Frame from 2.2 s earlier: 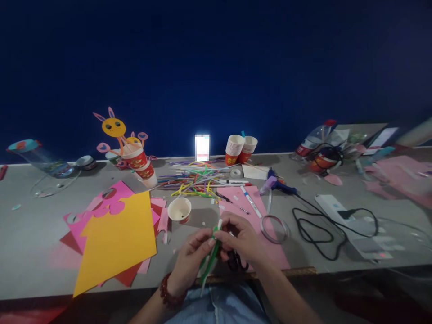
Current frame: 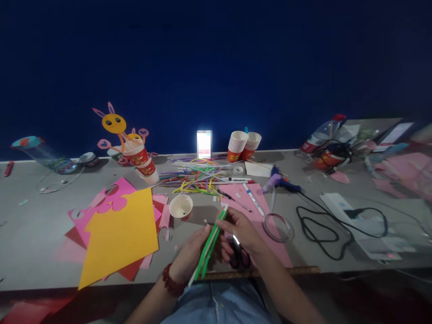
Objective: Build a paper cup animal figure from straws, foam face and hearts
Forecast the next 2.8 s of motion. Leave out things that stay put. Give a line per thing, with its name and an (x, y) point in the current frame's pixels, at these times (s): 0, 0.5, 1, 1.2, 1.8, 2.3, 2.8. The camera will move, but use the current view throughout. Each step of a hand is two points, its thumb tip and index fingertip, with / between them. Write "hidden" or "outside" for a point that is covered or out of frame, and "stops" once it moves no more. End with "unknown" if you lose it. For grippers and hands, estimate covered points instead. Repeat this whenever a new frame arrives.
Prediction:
green and white straw bundle: (211, 242) (215, 241) (213, 249) (211, 250) (211, 254) (213, 249) (217, 256)
left hand: (211, 225)/(222, 242) (216, 232)/(215, 247) (208, 223)/(208, 226) (206, 221)/(205, 225) (204, 222)/(204, 225) (208, 226)/(207, 228) (208, 227)/(209, 227)
right hand: (216, 222)/(219, 221) (212, 225)/(218, 226) (208, 233)/(219, 237) (204, 233)/(219, 237) (203, 232)/(218, 237) (210, 225)/(216, 235) (213, 225)/(217, 241)

